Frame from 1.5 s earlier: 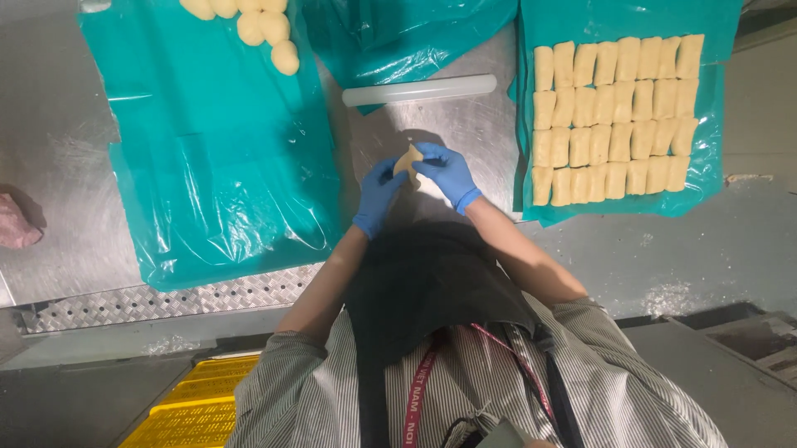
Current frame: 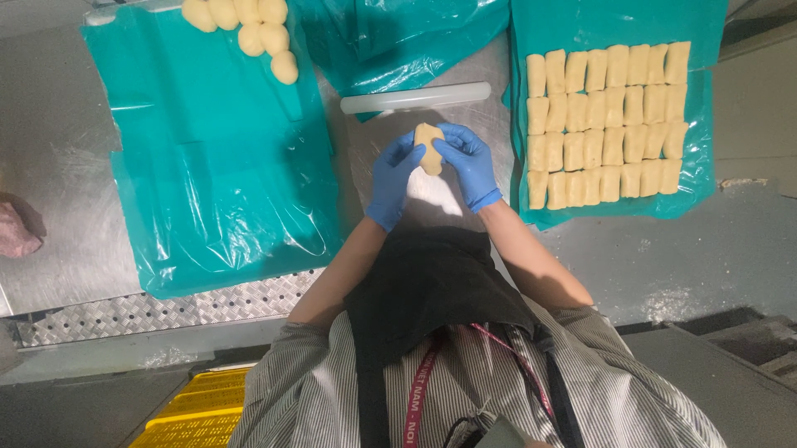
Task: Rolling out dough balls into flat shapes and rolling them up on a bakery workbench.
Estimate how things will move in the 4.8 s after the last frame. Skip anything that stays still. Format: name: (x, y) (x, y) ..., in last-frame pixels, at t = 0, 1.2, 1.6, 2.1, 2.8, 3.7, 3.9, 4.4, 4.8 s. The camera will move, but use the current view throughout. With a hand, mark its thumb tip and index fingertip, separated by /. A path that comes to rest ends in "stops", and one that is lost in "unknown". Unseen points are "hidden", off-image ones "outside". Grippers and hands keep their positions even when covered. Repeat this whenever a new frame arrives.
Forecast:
pale yellow dough piece: (428, 148) (444, 140) (457, 136) (466, 134) (432, 157) (423, 192) (421, 189) (424, 179) (416, 179)
left hand: (419, 151)/(419, 138) (436, 140)/(436, 131) (448, 134)/(451, 125) (458, 143)/(462, 126) (416, 140)/(408, 128) (424, 179)/(421, 183) (413, 179)/(412, 176) (420, 179)/(414, 174) (408, 181)/(400, 164)
right hand: (438, 145)/(439, 129) (447, 158)/(446, 128) (460, 149)/(459, 126) (473, 141)/(469, 125) (433, 167)/(428, 141) (432, 186)/(429, 172) (439, 181)/(434, 175) (424, 182)/(428, 170) (424, 177)/(426, 171)

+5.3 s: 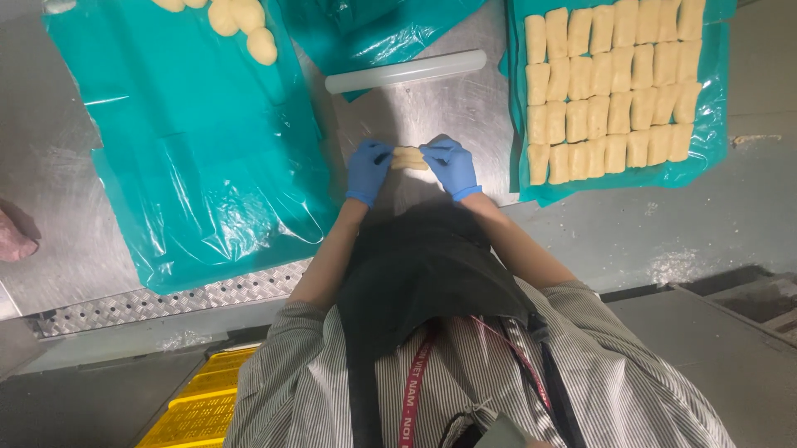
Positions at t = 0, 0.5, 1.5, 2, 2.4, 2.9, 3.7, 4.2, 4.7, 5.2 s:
pale yellow dough piece: (408, 158) (406, 161) (396, 151) (416, 131) (448, 95) outside outside outside outside outside
white rolling pin: (406, 71) (406, 71) (406, 71) (406, 71) (406, 71) (406, 71) (406, 71) (406, 71) (406, 71) (388, 77)
left hand: (389, 157)/(388, 149) (402, 168)/(398, 148) (395, 153)/(403, 150) (404, 137)/(402, 126) (432, 109)/(427, 95) (509, 9)/outside outside (512, 1)/outside (435, 16)/outside (147, 18)/(135, 10)
right hand: (425, 157)/(422, 147) (409, 170)/(407, 149) (407, 169)/(401, 160) (426, 136)/(422, 123) (454, 109)/(451, 97) (526, 14)/(527, 3) outside (531, 10)/outside outside (405, 86)/(405, 51)

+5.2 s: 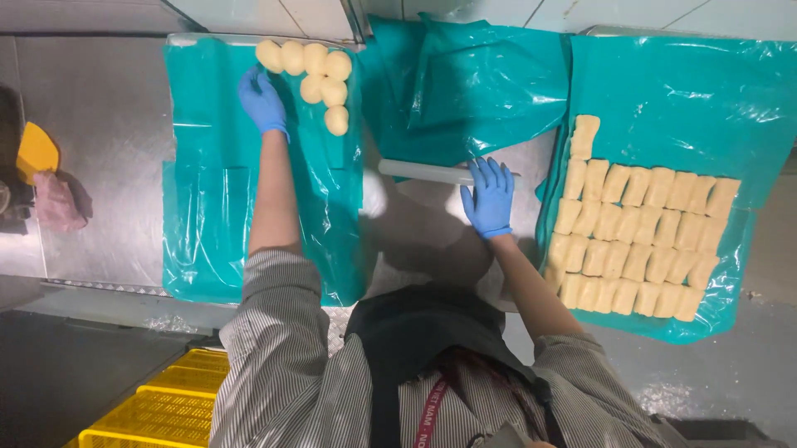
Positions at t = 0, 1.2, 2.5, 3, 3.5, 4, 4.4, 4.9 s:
pale yellow dough piece: (269, 56) (366, 157) (456, 223) (458, 228) (463, 237) (468, 236) (462, 220) (458, 219)
white rolling pin: (450, 175) (454, 179) (453, 168) (448, 206) (459, 240) (468, 211) (463, 223) (456, 244)
left hand: (262, 71)/(255, 63) (372, 183)/(368, 173) (444, 224)/(448, 207) (421, 208)/(436, 191) (442, 234)/(436, 200) (453, 163)/(444, 126) (448, 189)/(439, 151) (441, 219)/(428, 185)
right hand: (462, 187)/(471, 160) (472, 191)/(479, 165) (461, 231)/(465, 214) (484, 218)/(477, 196) (480, 231)/(500, 202) (482, 219)/(469, 194) (479, 208)/(479, 189) (470, 238)/(495, 211)

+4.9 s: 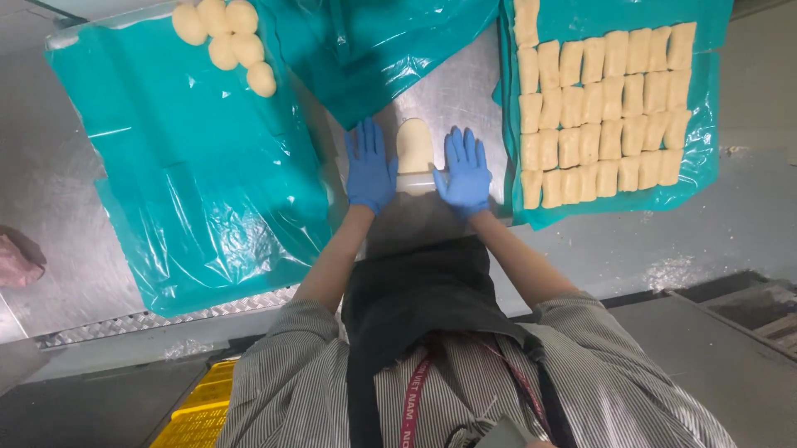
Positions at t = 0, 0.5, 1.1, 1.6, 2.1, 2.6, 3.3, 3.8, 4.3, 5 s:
pale yellow dough piece: (415, 154) (416, 167) (421, 172) (420, 178) (420, 177) (422, 179) (418, 172) (417, 167) (420, 170) (424, 169)
white rolling pin: (420, 182) (413, 230) (474, 150) stops
left hand: (397, 160)/(373, 126) (388, 235)/(387, 207) (423, 145)/(416, 110) (415, 155)/(413, 126) (412, 163)/(410, 135) (421, 208)/(414, 151) (422, 199)/(398, 142) (421, 188)/(395, 136) (421, 187)/(401, 125) (418, 180)/(419, 153)
right hand: (432, 171)/(450, 134) (442, 228)/(435, 214) (468, 157)/(473, 131) (432, 150)/(429, 125) (434, 155)/(433, 127) (425, 211)/(432, 151) (422, 193)/(430, 149) (425, 184)/(431, 140) (423, 189)/(430, 134) (428, 176)/(423, 154)

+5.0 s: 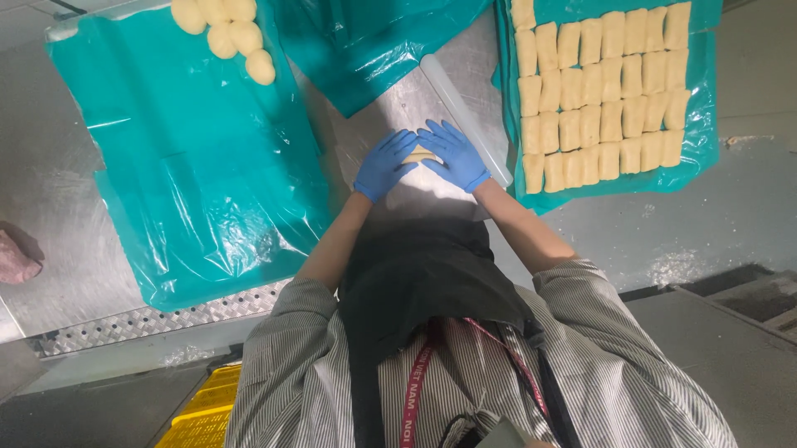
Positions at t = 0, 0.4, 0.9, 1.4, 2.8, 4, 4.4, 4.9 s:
pale yellow dough piece: (421, 154) (420, 144) (412, 141) (410, 149) (429, 120) (431, 108) (427, 107) (520, 30)
left hand: (416, 166)/(415, 138) (411, 151)/(402, 119) (412, 151)/(406, 133) (412, 156)/(406, 131) (420, 128)/(412, 118) (421, 116)/(423, 101) (420, 113)/(421, 105) (414, 139)/(393, 112)
right hand: (425, 160)/(419, 138) (426, 152)/(423, 124) (416, 149)/(418, 129) (419, 156)/(416, 147) (436, 125)/(431, 115) (439, 119)/(442, 105) (439, 122)/(435, 99) (522, 36)/(537, 21)

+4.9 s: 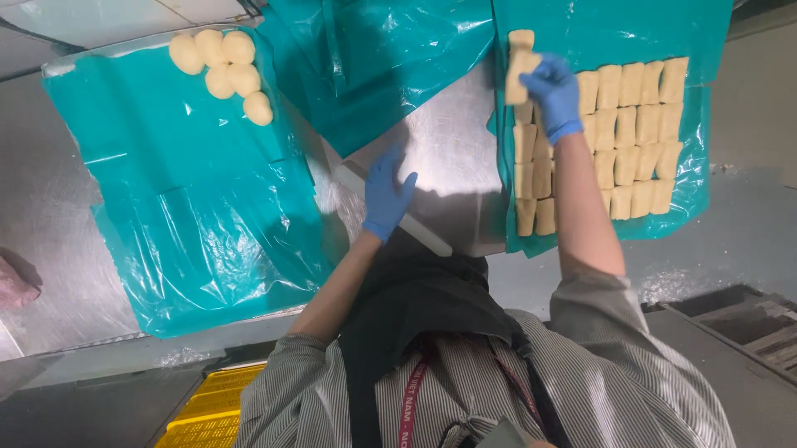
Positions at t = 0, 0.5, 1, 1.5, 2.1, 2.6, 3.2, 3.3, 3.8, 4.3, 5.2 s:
pale yellow dough piece: (521, 77) (549, 57) (550, 49) (525, 64) stops
pale yellow dough ball: (258, 108) (258, 108) (258, 108) (239, 115) (328, 156) (399, 188) (397, 186) (398, 186) (394, 185) (401, 181) (409, 180)
white rolling pin: (392, 212) (398, 205) (401, 205) (399, 206) (435, 159) (445, 169) (445, 169) (445, 169) (444, 172) (398, 196) (407, 149)
left hand: (414, 174)/(393, 148) (410, 197)/(402, 172) (413, 193)/(409, 171) (251, 104)/(230, 104) (387, 187)/(383, 169) (408, 192)/(399, 167) (393, 191)/(390, 167) (387, 191)/(386, 167) (365, 180)/(366, 163) (373, 203)/(376, 178) (376, 125)/(351, 85)
right hand: (521, 77)/(536, 63) (546, 54)/(557, 38) (553, 48)/(568, 24) (403, 208)/(405, 178) (434, 169)/(449, 146) (404, 203)/(396, 180) (407, 196)/(401, 174) (412, 190)/(402, 170) (444, 182)/(457, 151) (425, 202)/(420, 183) (426, 157)/(406, 138)

